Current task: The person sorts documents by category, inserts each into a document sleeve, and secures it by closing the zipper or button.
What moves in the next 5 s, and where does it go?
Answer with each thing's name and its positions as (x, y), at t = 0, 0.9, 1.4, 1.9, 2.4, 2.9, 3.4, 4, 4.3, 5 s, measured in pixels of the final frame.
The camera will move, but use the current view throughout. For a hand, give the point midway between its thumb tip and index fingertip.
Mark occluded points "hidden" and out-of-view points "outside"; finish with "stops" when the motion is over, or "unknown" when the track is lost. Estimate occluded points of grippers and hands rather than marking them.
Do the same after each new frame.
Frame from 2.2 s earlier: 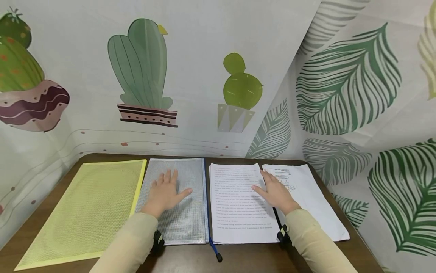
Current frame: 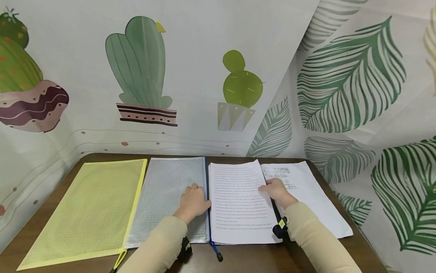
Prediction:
stack of printed text pages: (240, 200) (243, 191) (242, 185) (241, 186) (236, 189) (230, 191) (228, 192) (228, 197) (227, 196) (225, 193)
left hand: (207, 199) (197, 200) (195, 199) (194, 198) (196, 198) (197, 198) (198, 198) (200, 201) stops
right hand: (265, 187) (269, 181) (270, 180) (268, 181) (261, 182) (255, 183) (253, 184) (256, 192) (256, 192) (253, 188)

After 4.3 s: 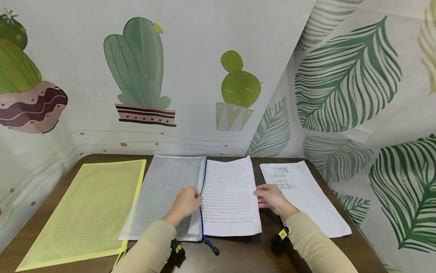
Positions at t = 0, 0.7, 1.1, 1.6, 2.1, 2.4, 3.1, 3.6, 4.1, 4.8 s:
stack of printed text pages: (226, 196) (224, 193) (222, 193) (220, 193) (221, 192) (219, 192) (214, 194) (212, 193) (208, 192) (202, 194)
right hand: (255, 192) (252, 187) (249, 187) (248, 187) (250, 187) (248, 188) (244, 188) (240, 187) (236, 188) (232, 189)

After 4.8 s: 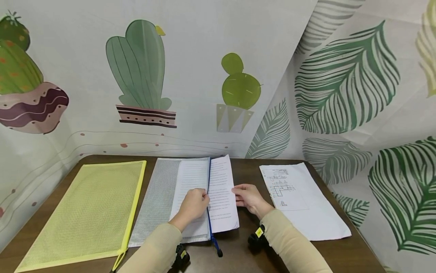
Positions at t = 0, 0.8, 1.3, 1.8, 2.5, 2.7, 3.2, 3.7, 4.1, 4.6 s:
stack of printed text pages: (202, 195) (199, 195) (198, 195) (195, 194) (192, 194) (190, 194) (187, 195) (185, 194) stops
right hand: (232, 190) (228, 190) (228, 192) (225, 191) (221, 191) (220, 191) (217, 190) (215, 191) (213, 191) (210, 192)

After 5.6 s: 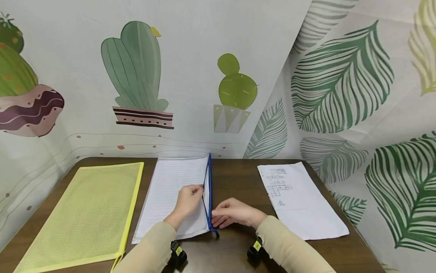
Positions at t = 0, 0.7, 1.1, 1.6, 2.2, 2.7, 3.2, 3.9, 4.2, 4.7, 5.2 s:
left hand: (203, 190) (205, 191) (205, 190) (206, 191) (213, 204) (213, 216) stops
right hand: (212, 217) (215, 233) (213, 235) (215, 230) (218, 231) (219, 234) (220, 238) (218, 233) (218, 229) (217, 225) (216, 222)

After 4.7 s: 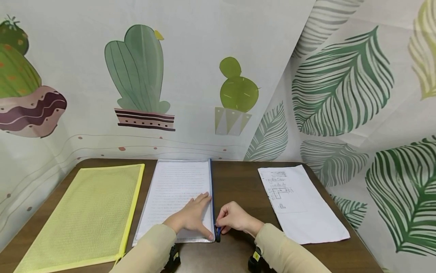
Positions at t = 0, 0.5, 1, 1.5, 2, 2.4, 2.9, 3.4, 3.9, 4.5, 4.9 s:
right hand: (218, 227) (217, 224) (217, 219) (216, 213) (216, 208) (216, 205) (216, 202) (216, 199) (215, 195) (215, 190) (216, 188)

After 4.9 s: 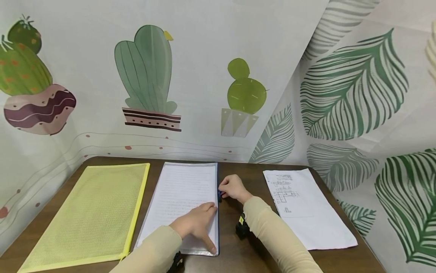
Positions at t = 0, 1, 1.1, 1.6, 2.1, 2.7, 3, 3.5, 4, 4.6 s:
right hand: (220, 189) (220, 180) (221, 179) (220, 174) (220, 169) (220, 162) (220, 161) (221, 163) (223, 172) (225, 183)

